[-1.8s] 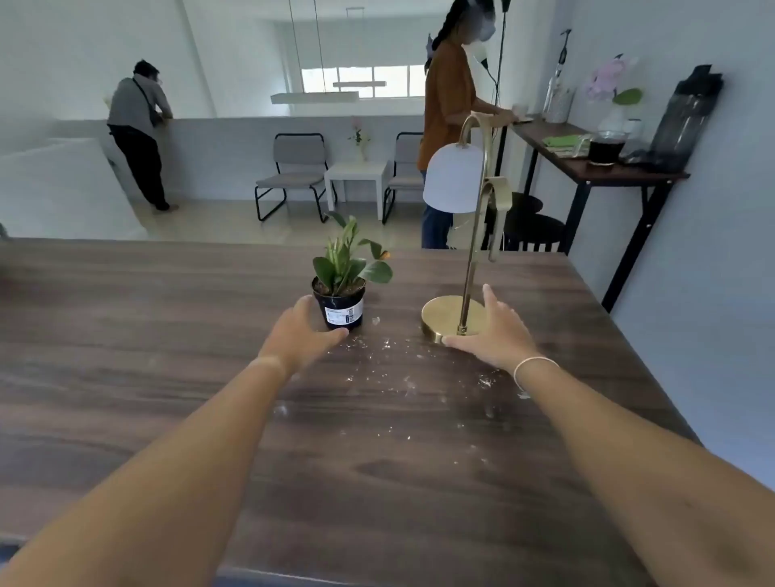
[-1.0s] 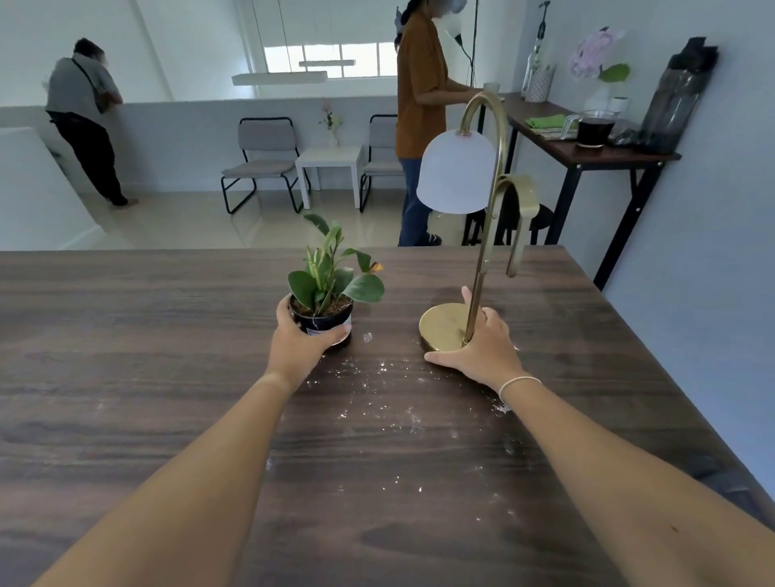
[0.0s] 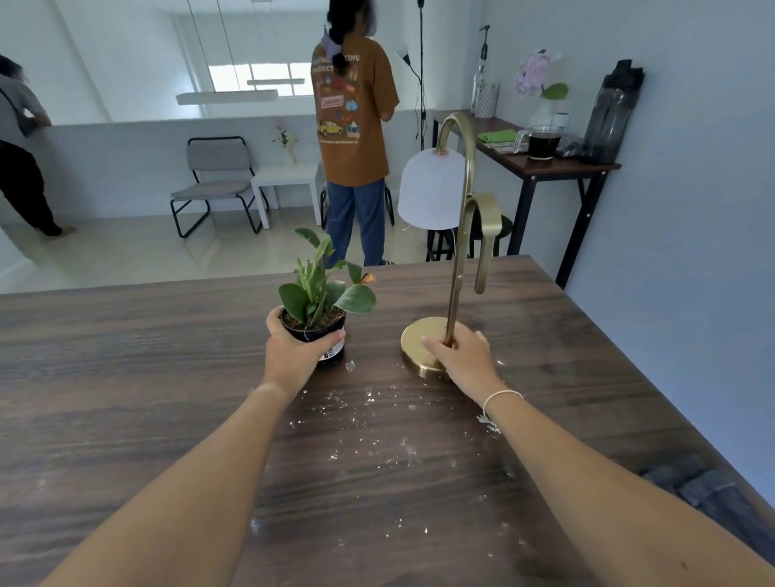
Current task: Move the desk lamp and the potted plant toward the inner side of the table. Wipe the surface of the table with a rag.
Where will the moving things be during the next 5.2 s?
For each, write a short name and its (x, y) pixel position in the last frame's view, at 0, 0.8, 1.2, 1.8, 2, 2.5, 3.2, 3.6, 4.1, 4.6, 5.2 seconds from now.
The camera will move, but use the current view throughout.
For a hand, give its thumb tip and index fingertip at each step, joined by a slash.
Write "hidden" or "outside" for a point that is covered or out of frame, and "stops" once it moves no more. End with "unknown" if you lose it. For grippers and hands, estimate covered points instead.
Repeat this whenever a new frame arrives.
small potted plant in black pot: (315, 310) (329, 282) (364, 253) (403, 249) stops
brass desk lamp with white shade: (463, 246) (469, 234) (490, 187) (503, 187) (504, 187) (501, 194) (497, 206) stops
dark grey rag: (714, 502) (714, 502) (714, 502) (714, 502) (714, 502) (714, 502) (714, 502) (714, 502) (721, 539) (664, 471) (476, 350)
left hand: (344, 333)/(295, 305) (356, 304)/(311, 277) (388, 273)/(348, 247) (423, 263)/(388, 243) (425, 267)/(391, 244) (425, 268)/(371, 244) (477, 325)/(421, 292) (508, 430)/(446, 363) (546, 574)/(486, 473) (483, 532)/(435, 462) (324, 419)/(308, 380)
right hand: (426, 337)/(440, 350) (449, 281)/(454, 319) (473, 234)/(474, 265) (484, 225)/(485, 251) (484, 226)/(484, 253) (489, 250)/(489, 249) (540, 308)/(541, 295) (634, 413)/(631, 382) (713, 586)/(724, 516) (697, 489)/(681, 443) (486, 360)/(468, 331)

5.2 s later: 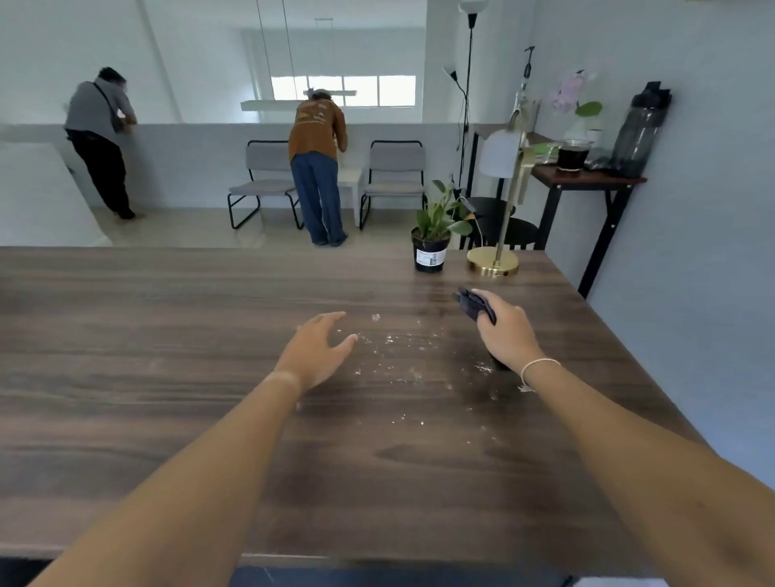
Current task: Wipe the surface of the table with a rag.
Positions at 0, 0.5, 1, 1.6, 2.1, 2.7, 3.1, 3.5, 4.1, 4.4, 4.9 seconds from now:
dark grey rag: (477, 307) (330, 290) (319, 332) (342, 309) (330, 330) (273, 461) (299, 427) (399, 425) (355, 431) (531, 418) (605, 420)
left hand: (353, 337)/(343, 312) (266, 329)/(264, 311) (264, 329)/(266, 308) (256, 338)/(262, 315) (239, 372)/(243, 344) (220, 409)/(224, 376) (219, 418)/(229, 383) (219, 422)/(231, 386) (252, 407)/(263, 376) (352, 384)/(360, 353) (408, 390)/(414, 361)
right hand: (483, 312)/(471, 291) (340, 293)/(324, 279) (337, 331)/(314, 329) (355, 313)/(336, 305) (344, 335)/(321, 327) (298, 466)/(261, 460) (312, 438)/(291, 418) (412, 434)/(389, 407) (375, 454)/(350, 421) (549, 432)/(520, 397) (622, 439)/(597, 399)

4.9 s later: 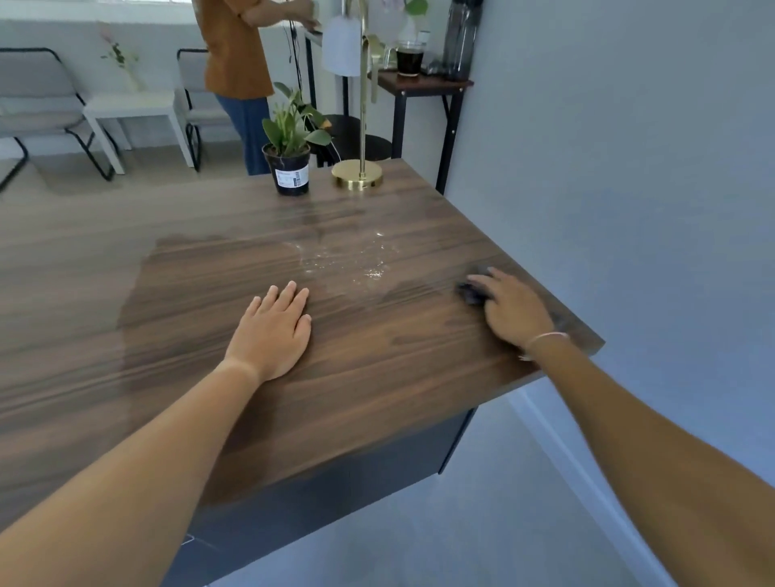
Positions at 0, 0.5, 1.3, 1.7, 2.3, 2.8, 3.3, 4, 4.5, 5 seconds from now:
dark grey rag: (477, 289) (402, 251) (351, 246) (316, 269) (268, 215) (194, 220) (175, 223) (193, 191) (163, 244) (163, 313)
left hand: (306, 313)/(305, 284) (253, 290)/(248, 265) (222, 269)/(218, 246) (211, 262)/(207, 241) (147, 236)/(147, 216) (134, 227)/(138, 212) (130, 228)/(131, 210) (129, 228)/(132, 209) (106, 237)/(110, 219) (101, 265)/(98, 246)
right hand: (491, 299)/(469, 274) (414, 254)/(395, 235) (366, 244)/(337, 234) (338, 262)/(303, 257) (271, 212)/(250, 199) (202, 220)/(179, 208) (185, 218)/(157, 209) (201, 192)/(179, 182) (175, 237)/(143, 232) (176, 310)/(130, 308)

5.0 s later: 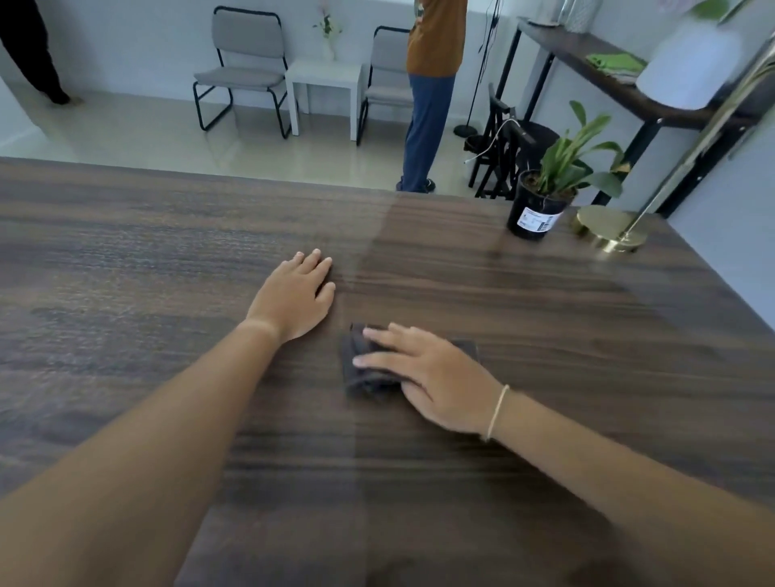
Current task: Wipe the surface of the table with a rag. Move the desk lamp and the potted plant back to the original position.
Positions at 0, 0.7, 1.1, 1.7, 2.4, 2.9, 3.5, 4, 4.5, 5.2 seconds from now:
small potted plant in black pot: (549, 188) (549, 188) (549, 188) (549, 188) (549, 188) (549, 188) (549, 188) (546, 185) (523, 192) (504, 231)
brass desk lamp with white shade: (702, 139) (702, 139) (702, 139) (702, 139) (702, 139) (702, 139) (702, 139) (703, 123) (692, 130) (704, 162)
dark grey rag: (378, 361) (676, 419) (741, 549) outside (629, 337) (662, 369) (704, 408) stops
left hand: (329, 281)/(327, 255) (415, 395)/(402, 347) (526, 414)/(507, 360) (569, 346)/(560, 307) (559, 289)/(543, 262) (554, 279)/(535, 253) (545, 232)/(505, 196) (565, 226)/(524, 193) (538, 234)/(500, 199) (520, 278)/(474, 234)
right hand: (406, 377)/(360, 358) (723, 454)/(677, 405) outside/(755, 551) outside (655, 345)/(628, 319) (698, 382)/(658, 357) (660, 247)/(666, 221) (586, 242)/(625, 188) (574, 255)/(594, 208) (563, 306)/(589, 259)

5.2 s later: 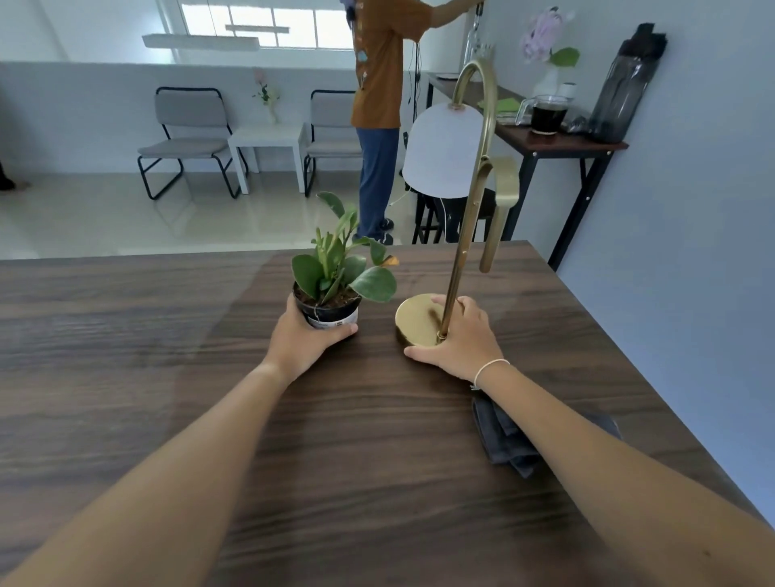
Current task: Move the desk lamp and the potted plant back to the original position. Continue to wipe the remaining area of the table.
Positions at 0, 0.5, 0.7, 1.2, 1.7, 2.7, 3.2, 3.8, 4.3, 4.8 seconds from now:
brass desk lamp with white shade: (473, 206) (466, 226) stops
dark grey rag: (515, 436) (515, 436) (515, 436) (478, 514) (519, 518) (611, 507) (708, 523) outside outside (215, 577)
left hand: (357, 328)/(318, 288) (337, 352)/(294, 309) (335, 363)/(305, 324) (308, 454)/(285, 404) (299, 515)/(275, 449) (278, 524)/(270, 459) (275, 489)/(273, 438) (191, 534)/(216, 478) (96, 571)/(122, 503) (86, 566)/(109, 498)
right hand: (405, 349)/(434, 298) (447, 369)/(474, 317) (458, 389)/(474, 344) (405, 570)/(399, 462) (465, 530)/(483, 456) (577, 499)/(585, 447) (718, 553)/(718, 496) outside outside/(161, 584) outside/(182, 545)

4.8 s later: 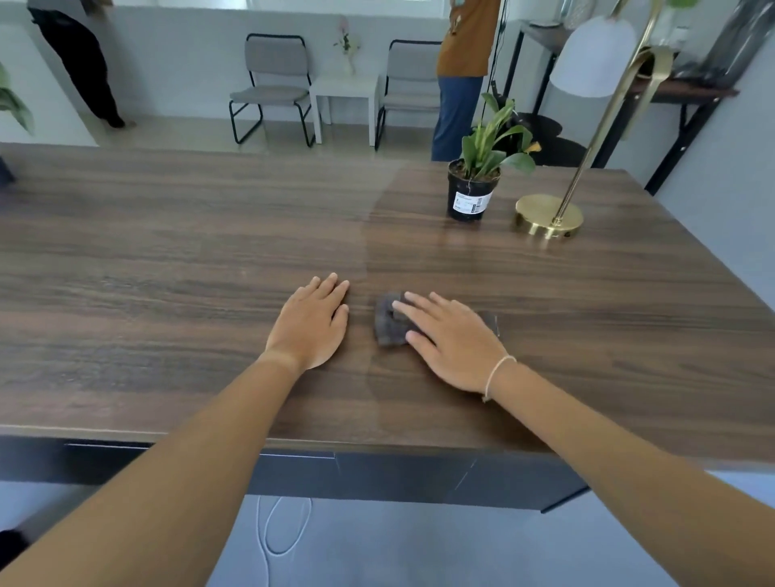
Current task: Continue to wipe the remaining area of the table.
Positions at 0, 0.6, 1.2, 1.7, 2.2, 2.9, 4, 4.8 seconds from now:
dark grey rag: (418, 321) (448, 401) (627, 349) (696, 272) (651, 244) (556, 289) (752, 371) outside
left hand: (343, 303)/(344, 277) (375, 286)/(377, 263) (531, 286)/(519, 259) (531, 280)/(515, 256) (515, 263)/(498, 238) (491, 267)/(485, 248) (487, 356)/(466, 311) (484, 354)/(465, 318)
right hand: (410, 329)/(399, 299) (447, 418)/(425, 375) (626, 356)/(604, 321) (690, 270)/(684, 250) (651, 242)/(645, 226) (552, 296)/(535, 270) (763, 382)/(760, 348) outside

